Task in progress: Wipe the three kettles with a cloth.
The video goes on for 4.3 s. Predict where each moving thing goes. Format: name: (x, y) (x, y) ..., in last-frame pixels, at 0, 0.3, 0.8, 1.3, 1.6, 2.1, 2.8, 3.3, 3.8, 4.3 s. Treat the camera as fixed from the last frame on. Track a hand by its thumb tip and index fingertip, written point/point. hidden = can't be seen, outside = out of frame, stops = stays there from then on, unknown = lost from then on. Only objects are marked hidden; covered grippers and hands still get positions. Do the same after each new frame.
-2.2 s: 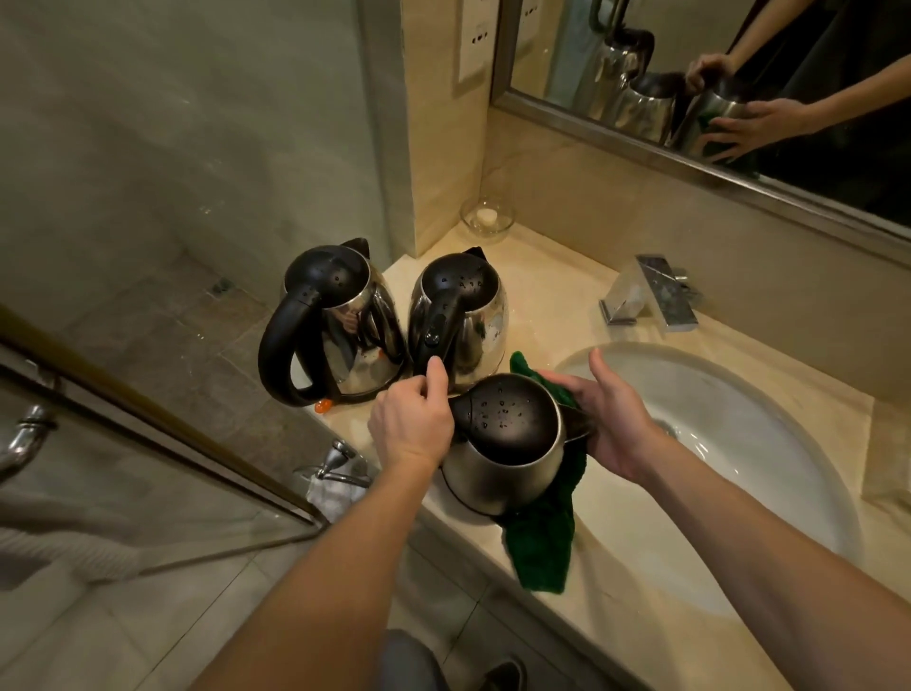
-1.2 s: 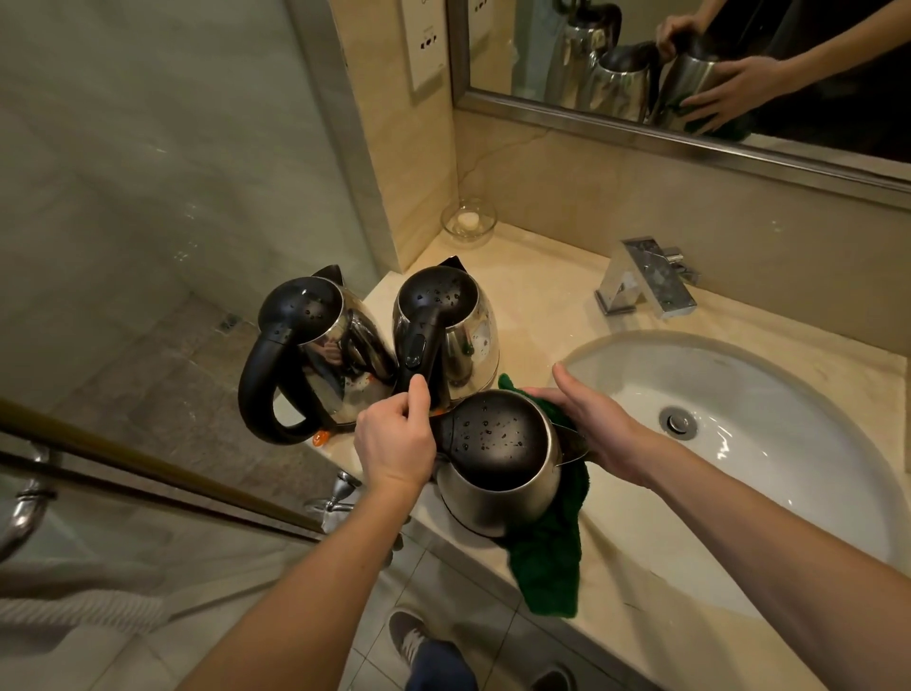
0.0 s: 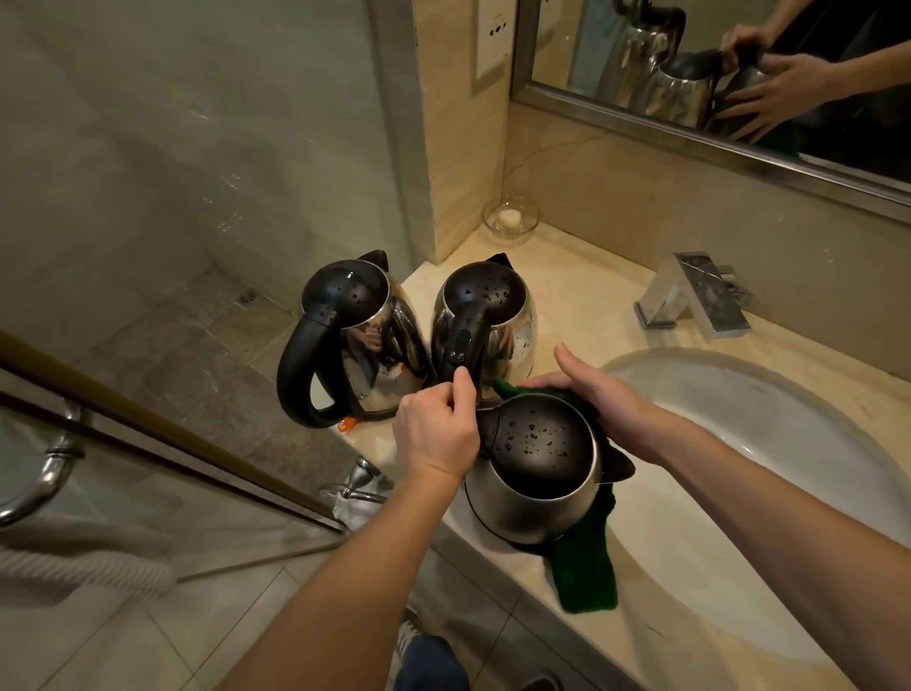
brushed steel kettle with black lid: (534, 467) (533, 467) (533, 470) (518, 481) (513, 478) (525, 476) (540, 473) (583, 407) (632, 283) (617, 267)
green cloth: (585, 544) (591, 542) (596, 546) (591, 563) (560, 451) (591, 530) (558, 565) (568, 536) (609, 396) (628, 345)
left hand: (461, 369)/(459, 428) (462, 369)/(459, 428) (462, 370)/(461, 429) (459, 363)/(461, 426) (461, 365)/(464, 425) (460, 366)/(463, 424) (487, 385)/(482, 445) (527, 345)/(530, 411) (578, 253)/(599, 298) (571, 251)/(590, 289)
right hand: (551, 346)/(516, 394) (540, 345)/(505, 393) (553, 351)/(513, 391) (535, 485)/(514, 403) (542, 543)/(510, 456) (534, 412)/(520, 378) (644, 471)/(577, 453) (656, 397)/(643, 402) (684, 265)/(690, 295) (672, 259)/(644, 268)

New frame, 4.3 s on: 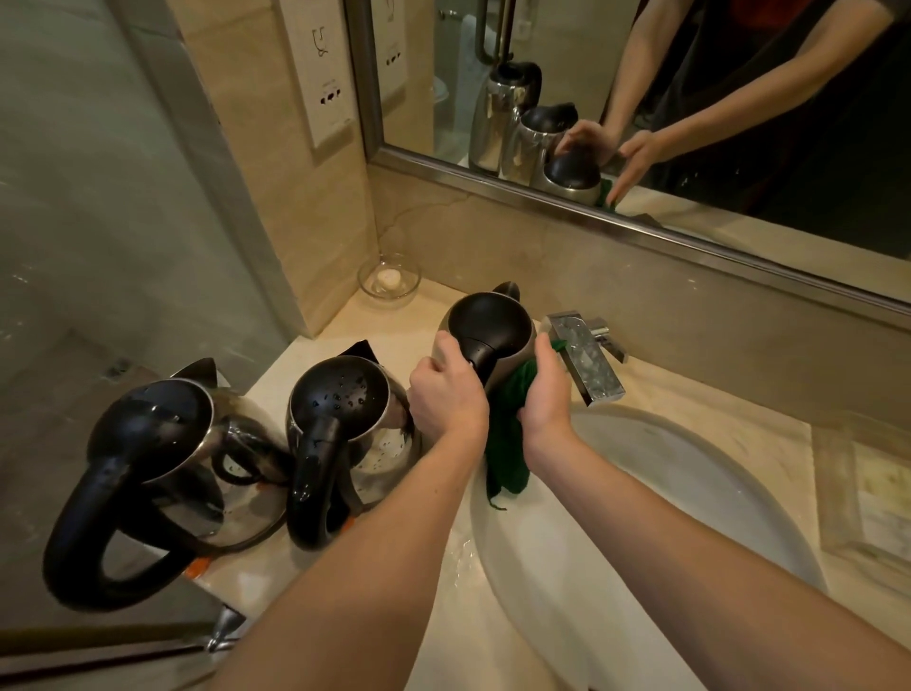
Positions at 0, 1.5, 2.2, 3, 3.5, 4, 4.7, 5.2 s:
shiny steel kettle with side label: (350, 435) (342, 445) (343, 504) (361, 506) (361, 506) (360, 514) (362, 521) (373, 517)
green cloth: (510, 427) (442, 560) (353, 573) (377, 591) (397, 597) (402, 585) (412, 594) (427, 593)
left hand: (434, 336)/(463, 372) (276, 452)/(319, 463) (272, 503)/(308, 528) (291, 494)/(320, 532) (275, 504)/(302, 533) (267, 487)/(296, 535) (277, 481)/(284, 545) (253, 464)/(294, 515)
right hand: (538, 335)/(518, 339) (478, 504)/(478, 500) (389, 485)/(365, 491) (435, 487)/(411, 487) (444, 489)/(436, 502) (444, 468)/(444, 476) (455, 467)/(446, 482) (466, 463)/(450, 485)

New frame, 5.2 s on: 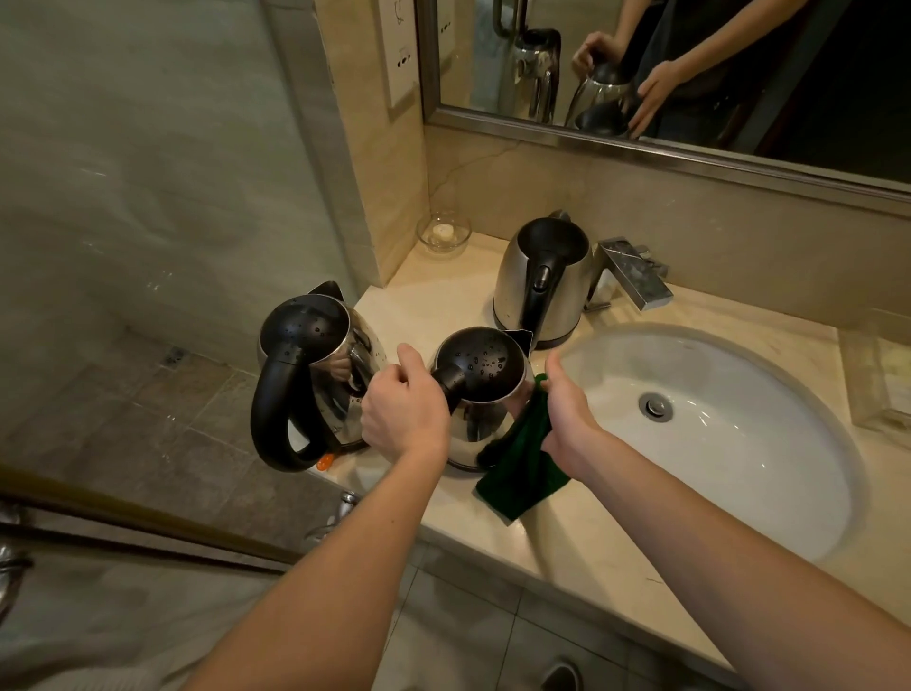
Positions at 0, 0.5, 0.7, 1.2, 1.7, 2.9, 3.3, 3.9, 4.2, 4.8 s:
shiny steel kettle with side label: (481, 393) (482, 400) (483, 403) (485, 413) (487, 418) (482, 424) (483, 423) (482, 423) (483, 425) (472, 438)
green cloth: (524, 460) (536, 447) (538, 462) (552, 447) (554, 468) (546, 395) (550, 412) (535, 383) (521, 369) (492, 382)
left hand: (393, 346)/(422, 391) (404, 335)/(424, 385) (409, 332)/(422, 382) (421, 328)/(425, 379) (423, 328)/(425, 379) (421, 327)/(424, 379) stops
right hand: (551, 349)/(530, 382) (562, 332)/(537, 363) (558, 346)/(531, 380) (557, 318)/(519, 367) (541, 339)/(512, 379) (493, 305)/(464, 356) (473, 320)/(457, 378) (443, 317)/(439, 384) (460, 311)/(447, 368) (493, 452)/(457, 411)

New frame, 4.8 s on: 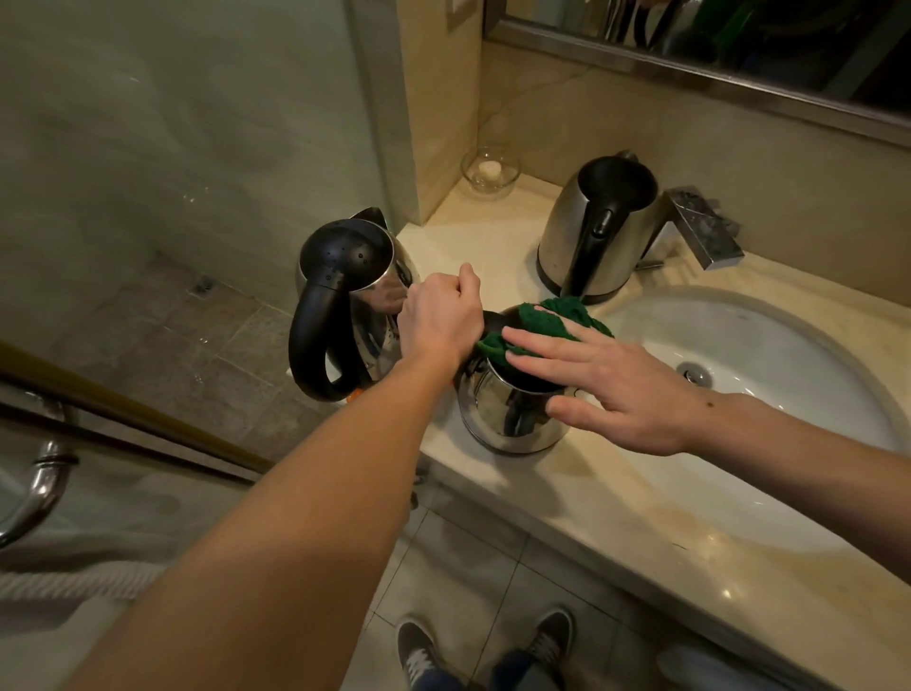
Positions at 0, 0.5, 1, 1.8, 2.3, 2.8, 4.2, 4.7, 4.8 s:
shiny steel kettle with side label: (514, 385) (522, 379) (523, 376) (503, 336) (489, 286) (489, 232) (497, 230) stops
shiny steel kettle with large black handle: (354, 301) (354, 301) (354, 301) (354, 301) (354, 301) (354, 301) (359, 297) (344, 282) (345, 279)
green cloth: (548, 325) (522, 304) (593, 404) (515, 392) (530, 412) (525, 338) (398, 348) (373, 375) (374, 386)
left hand: (465, 258)/(468, 316) (463, 258)/(468, 313) (455, 262)/(465, 314) (446, 303)/(449, 339) (452, 264)/(460, 293) (462, 204)/(469, 235) (279, 273)/(313, 302) (275, 283)/(315, 310) (274, 281)/(317, 311)
right hand: (545, 397)/(504, 354) (546, 300)/(505, 303) (630, 317)/(564, 329) (558, 311)/(548, 334) (532, 240)/(526, 270) (539, 171)/(515, 203) (422, 248)/(415, 272) (355, 201)/(379, 248) (359, 208)/(385, 252)

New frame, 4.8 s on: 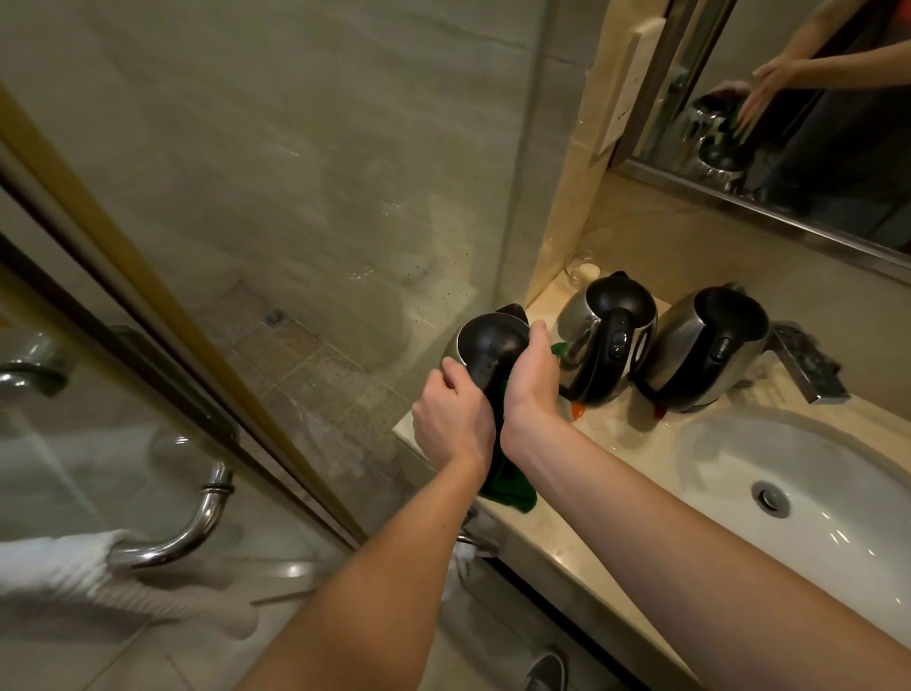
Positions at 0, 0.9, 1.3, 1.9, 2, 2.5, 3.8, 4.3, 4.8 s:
shiny steel kettle with large black handle: (490, 363) (500, 372) (499, 369) (500, 374) (499, 375) (503, 382) (506, 390) stops
green cloth: (507, 467) (518, 444) (524, 442) (535, 425) (534, 430) (543, 431) (560, 436) (572, 405) (571, 411)
left hand: (441, 360)/(468, 390) (450, 351)/(474, 391) (449, 346)/(461, 373) (440, 333)/(464, 374) (439, 330)/(462, 373) (446, 327)/(456, 369) (443, 326)/(449, 364) (445, 314)/(449, 364) (433, 317)/(449, 363)
right hand: (536, 315)/(521, 343) (569, 337)/(542, 366) (568, 333)/(542, 366) (572, 313)/(543, 338) (565, 321)/(542, 344) (574, 298)/(530, 338) (507, 296)/(499, 362) (487, 275)/(474, 341) (475, 285)/(469, 352)

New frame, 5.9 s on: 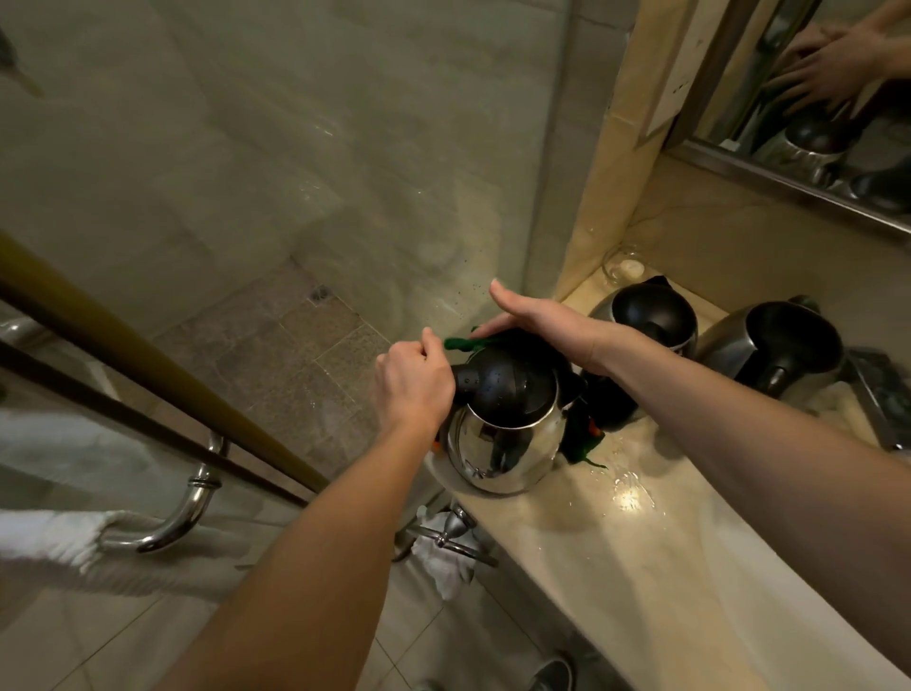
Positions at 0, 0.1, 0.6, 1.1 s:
green cloth: (576, 420) (578, 426) (539, 393) (561, 427)
right hand: (485, 287)/(469, 346) (482, 299)/(464, 342) (466, 477)/(481, 389) (502, 511)/(531, 424)

